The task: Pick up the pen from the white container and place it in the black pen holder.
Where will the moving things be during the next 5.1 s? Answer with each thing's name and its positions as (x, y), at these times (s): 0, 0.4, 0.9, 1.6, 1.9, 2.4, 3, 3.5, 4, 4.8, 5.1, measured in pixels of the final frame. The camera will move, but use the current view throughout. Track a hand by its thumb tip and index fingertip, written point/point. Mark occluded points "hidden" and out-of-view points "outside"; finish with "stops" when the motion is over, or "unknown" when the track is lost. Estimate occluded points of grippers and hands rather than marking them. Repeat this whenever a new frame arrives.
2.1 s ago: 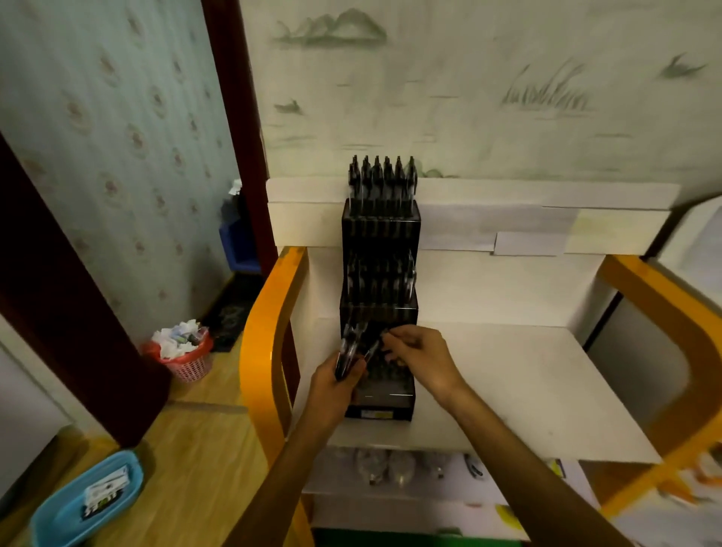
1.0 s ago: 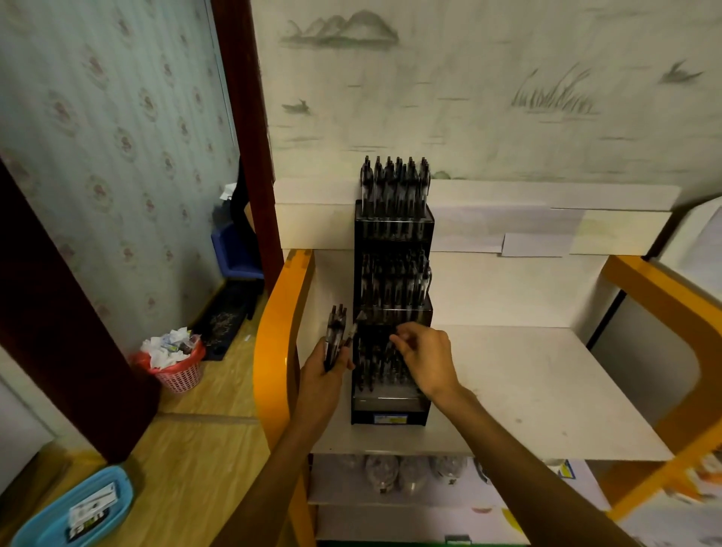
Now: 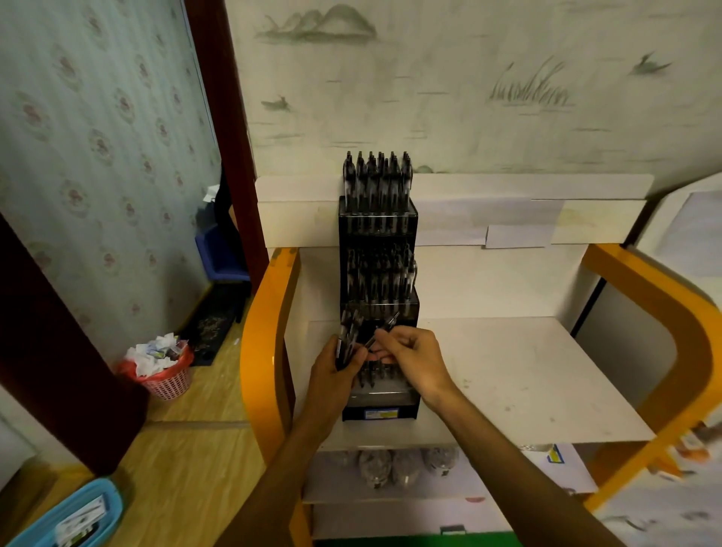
bunch of black pens: (346, 338) (326, 330) (333, 328) (344, 330) (359, 335) (337, 330) (332, 331) (337, 335) (361, 342) (345, 334) (340, 328)
black pen: (381, 333) (401, 333) (391, 346) (390, 358) hidden hidden hidden hidden hidden hidden hidden
black pen: hidden hidden hidden (367, 324) (385, 326) (409, 328) (401, 344) (395, 364) hidden hidden hidden
black pen: hidden hidden hidden hidden hidden hidden hidden (352, 325) (382, 331) (418, 328) (410, 344)
left hand: (362, 346)/(361, 336) (338, 340)/(337, 331) (337, 339)/(346, 337) (351, 338)/(364, 344) (368, 340)/(375, 346) (343, 336)/(354, 341) (335, 337)/(345, 340) (343, 342)/(351, 351) (367, 349)/(377, 353) (349, 339)/(350, 353) (344, 338)/(347, 351)
right hand: (379, 331)/(374, 343) (406, 323)/(406, 333) (391, 335)/(397, 352) (388, 348)/(391, 363) (381, 328)/(379, 331) (410, 327)/(416, 338) (399, 337)/(403, 353) (394, 354)/(401, 370) (391, 331)/(387, 326) (422, 323)/(422, 333) (413, 334)/(413, 344)

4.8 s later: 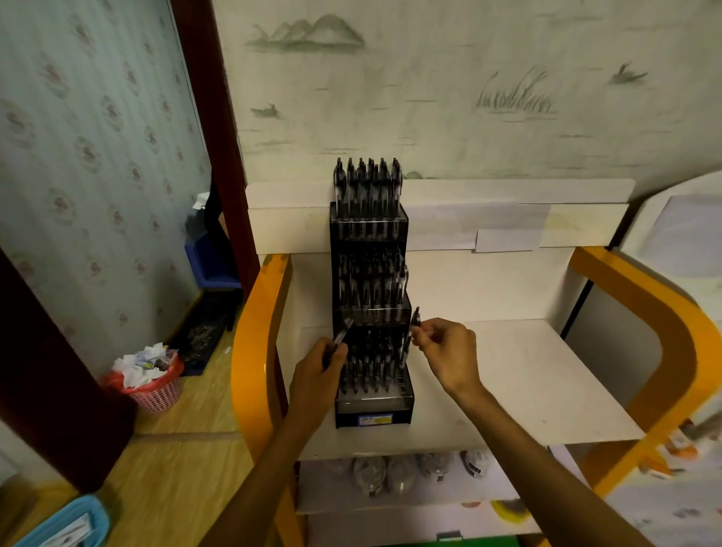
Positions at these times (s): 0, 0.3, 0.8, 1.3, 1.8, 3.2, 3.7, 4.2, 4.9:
black pen: (411, 333) (403, 349) (397, 366) hidden hidden hidden hidden hidden hidden
left hand: (342, 345)/(343, 359) (336, 344)/(340, 357) (337, 349)/(340, 351) (354, 359)/(355, 354) (342, 354)/(341, 341) (405, 342)/(403, 326) (675, 393)/(665, 372) outside outside
right hand: (414, 327)/(415, 338) (405, 339)/(406, 349) (399, 355)/(405, 377) (366, 339)/(362, 342) (363, 334)/(367, 347) (418, 365)/(415, 353) (689, 407)/(674, 390) outside outside

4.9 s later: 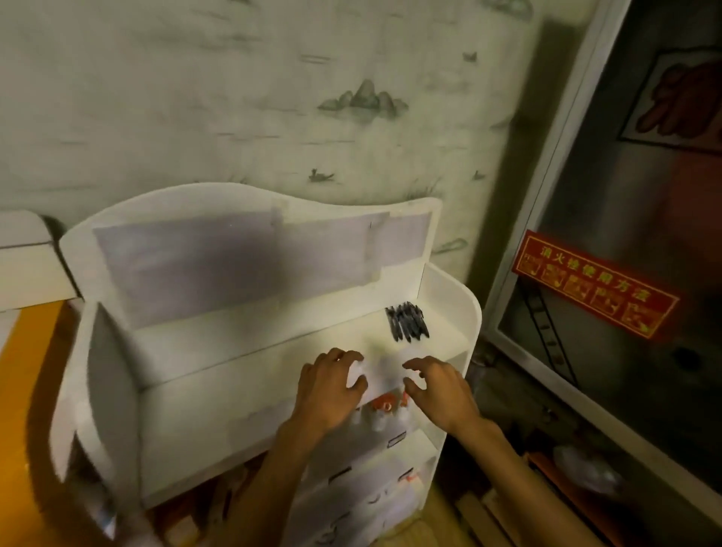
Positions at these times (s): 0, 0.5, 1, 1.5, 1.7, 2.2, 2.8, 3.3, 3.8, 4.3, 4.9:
bunch of black pens: (398, 323) (398, 323) (398, 323) (397, 315) (394, 316) (372, 307) (359, 324) (336, 325) (217, 399) outside hidden
left hand: (364, 374)/(362, 356) (399, 336)/(392, 333) (413, 321)/(387, 326) (410, 323)/(384, 322) (401, 329)/(386, 326) (382, 306)/(382, 315) (370, 319)/(373, 330) (346, 320)/(345, 342) (240, 392)/(234, 402) outside unknown
right hand: (403, 377)/(401, 364) (425, 333)/(422, 326) (436, 307)/(431, 305) (432, 307)/(425, 300) (432, 308)/(424, 301) (419, 305)/(412, 301) (413, 302)/(404, 297) (376, 307)/(365, 304) (270, 374)/(254, 368) outside outside

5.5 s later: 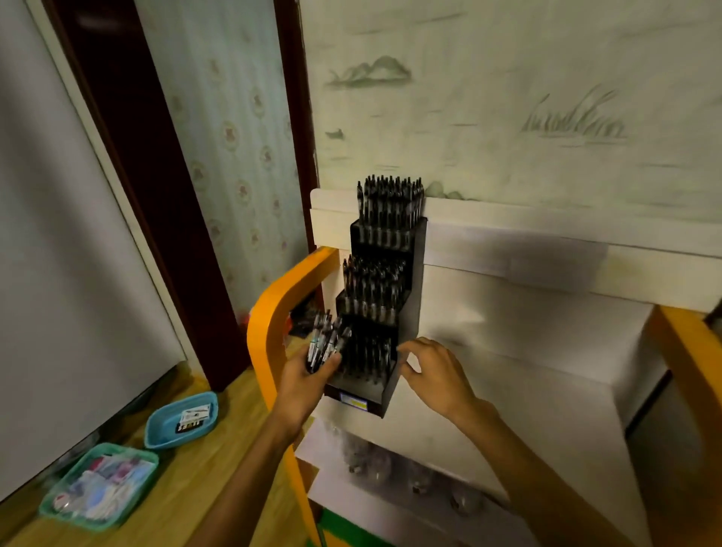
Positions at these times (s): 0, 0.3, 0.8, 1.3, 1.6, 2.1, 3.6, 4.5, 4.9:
bunch of black pens: (324, 342) (314, 326) (313, 323) (309, 323) (311, 320) (309, 308) (314, 314) (325, 316) (331, 326)
left hand: (336, 353)/(334, 341) (324, 341)/(324, 329) (320, 336)/(322, 330) (313, 332)/(312, 341) (312, 330)/(314, 339) (311, 318)/(316, 321) (311, 324)/(318, 330) (321, 324)/(328, 332) (331, 333)/(336, 341)
right hand: (400, 359)/(397, 348) (369, 343)/(370, 332) (340, 322)/(336, 325) (360, 322)/(361, 327) (357, 325)/(355, 333) (351, 344)/(351, 356) (355, 326)/(359, 335) (351, 335)/(351, 347) (348, 317)/(347, 321)

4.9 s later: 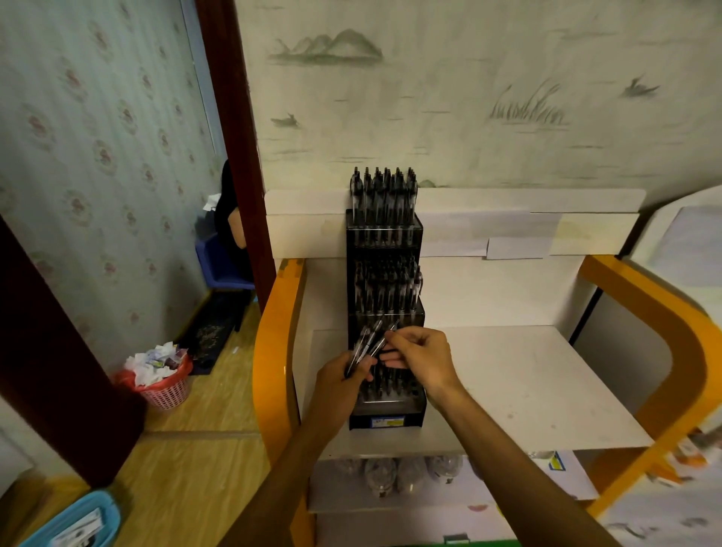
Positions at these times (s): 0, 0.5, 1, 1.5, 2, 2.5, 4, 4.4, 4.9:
bunch of black pens: (361, 348) (333, 335) (340, 329) (355, 340) (371, 349) (352, 349) hidden hidden hidden
black pen: (382, 341) (402, 349) (395, 365) (397, 377) hidden hidden hidden hidden hidden
black pen: hidden hidden hidden hidden (397, 342) (414, 345) hidden hidden hidden
black pen: hidden hidden hidden hidden hidden hidden (387, 352) (403, 347) (417, 355)
left hand: (366, 356)/(372, 363) (335, 346)/(343, 357) (344, 341)/(352, 348) (355, 352)/(365, 356) (374, 359)/(382, 367) (359, 355)/(354, 376) (386, 366)/(387, 369) (392, 361)/(388, 358) (374, 355)/(369, 338)
right hand: (387, 332)/(384, 337) (409, 335)/(411, 347) (397, 355)/(401, 368) (397, 364)/(405, 381) (404, 337)/(396, 343) (421, 331)/(422, 348) (399, 344)/(394, 348) (409, 339)/(404, 342) (419, 339)/(422, 350)

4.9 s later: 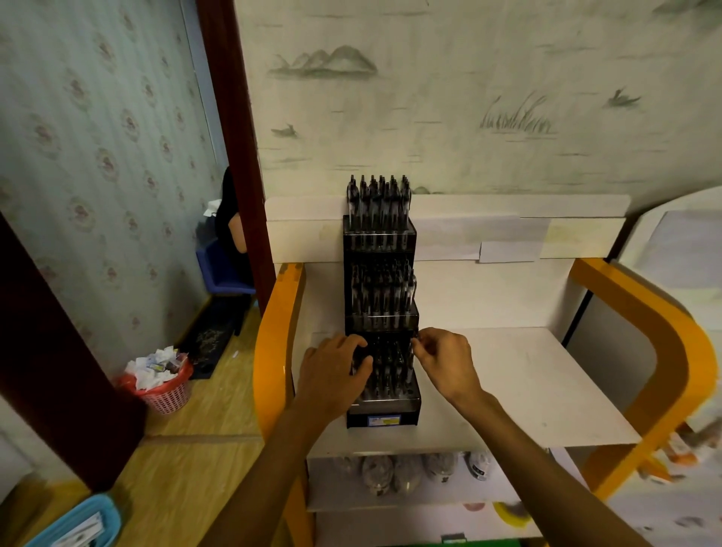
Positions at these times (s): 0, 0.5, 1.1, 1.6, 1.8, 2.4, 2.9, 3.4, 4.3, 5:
black pen: (412, 355) (412, 373) hidden hidden hidden hidden hidden hidden hidden hidden
left hand: (370, 354)/(365, 339) (377, 346)/(374, 336) (537, 353)/(531, 334) outside outside outside outside outside outside outside
right hand: (413, 339)/(416, 350) (412, 366)/(416, 375) (557, 369)/(556, 351) outside outside outside outside outside outside outside

